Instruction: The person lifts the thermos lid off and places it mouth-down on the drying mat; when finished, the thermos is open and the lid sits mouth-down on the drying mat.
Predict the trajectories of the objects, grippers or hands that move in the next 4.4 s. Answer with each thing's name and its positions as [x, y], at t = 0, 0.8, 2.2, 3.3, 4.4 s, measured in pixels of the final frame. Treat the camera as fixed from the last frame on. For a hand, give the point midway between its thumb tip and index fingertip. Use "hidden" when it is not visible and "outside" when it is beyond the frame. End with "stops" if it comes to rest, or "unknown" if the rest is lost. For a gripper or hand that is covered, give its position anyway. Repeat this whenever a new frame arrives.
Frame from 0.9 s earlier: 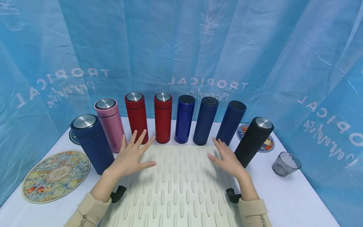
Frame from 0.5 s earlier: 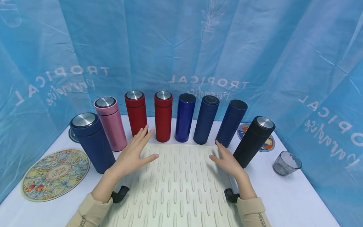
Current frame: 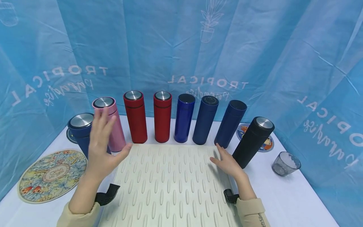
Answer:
navy blue thermos body: [86, 145] [86, 145] [99, 143] [140, 136] [149, 147]
navy thermos lid with steel top: [83, 124] [83, 124] [84, 116] [166, 128] [185, 147]
left hand: [122, 130] [77, 128] [97, 134] [146, 135] [163, 148]

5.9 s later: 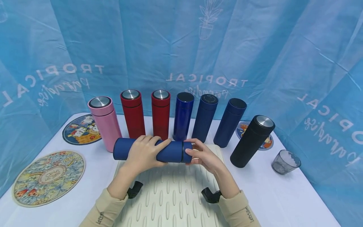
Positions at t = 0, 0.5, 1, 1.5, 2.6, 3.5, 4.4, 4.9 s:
right hand: [181, 145] [180, 146] [179, 149] [179, 153] [183, 147] [185, 142] [182, 149] [185, 143]

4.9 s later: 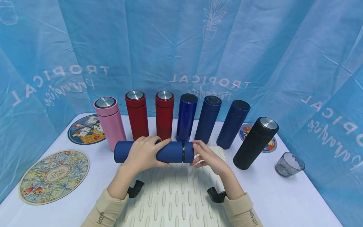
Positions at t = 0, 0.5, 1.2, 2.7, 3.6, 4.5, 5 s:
navy blue thermos body: [149, 152] [149, 152] [149, 152] [149, 152] [149, 152] [147, 151] [143, 145]
left hand: [166, 153] [166, 153] [166, 153] [166, 153] [166, 152] [164, 150] [159, 144]
right hand: [188, 143] [186, 147] [185, 150] [188, 144] [187, 149] [192, 153] [192, 152]

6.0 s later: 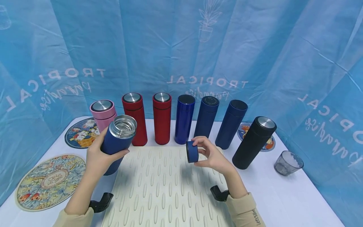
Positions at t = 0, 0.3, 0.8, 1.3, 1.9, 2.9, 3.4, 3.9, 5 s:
navy blue thermos body: [116, 146] [104, 149] [97, 152] [94, 155] [94, 155] [93, 155] hidden hidden hidden
navy thermos lid with steel top: [192, 152] [192, 152] [192, 152] [193, 152] [193, 152] [172, 146] [153, 148] [142, 149] hidden
left hand: [117, 137] [102, 140] [92, 142] [89, 146] stops
right hand: [190, 154] [190, 154] [190, 154] [190, 154] [190, 154] [165, 144] [146, 146] [135, 147] unknown

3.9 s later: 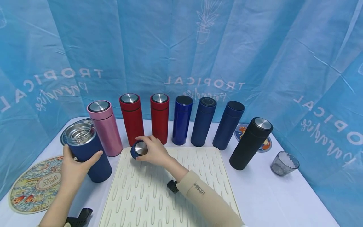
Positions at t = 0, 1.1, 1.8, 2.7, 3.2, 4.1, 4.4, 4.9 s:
navy thermos lid with steel top: [140, 150] hidden [133, 159] stops

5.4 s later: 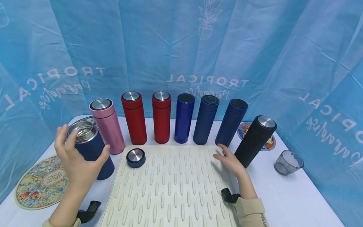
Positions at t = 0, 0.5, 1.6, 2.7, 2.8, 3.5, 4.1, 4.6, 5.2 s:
pink thermos: [108, 125] [108, 125] [108, 125] [111, 126] [111, 125] [124, 122] [145, 127] [150, 133] [149, 137]
left hand: [89, 138] [128, 135] [111, 124] [107, 122] [108, 122] [123, 121] [138, 126] [146, 132] [152, 137]

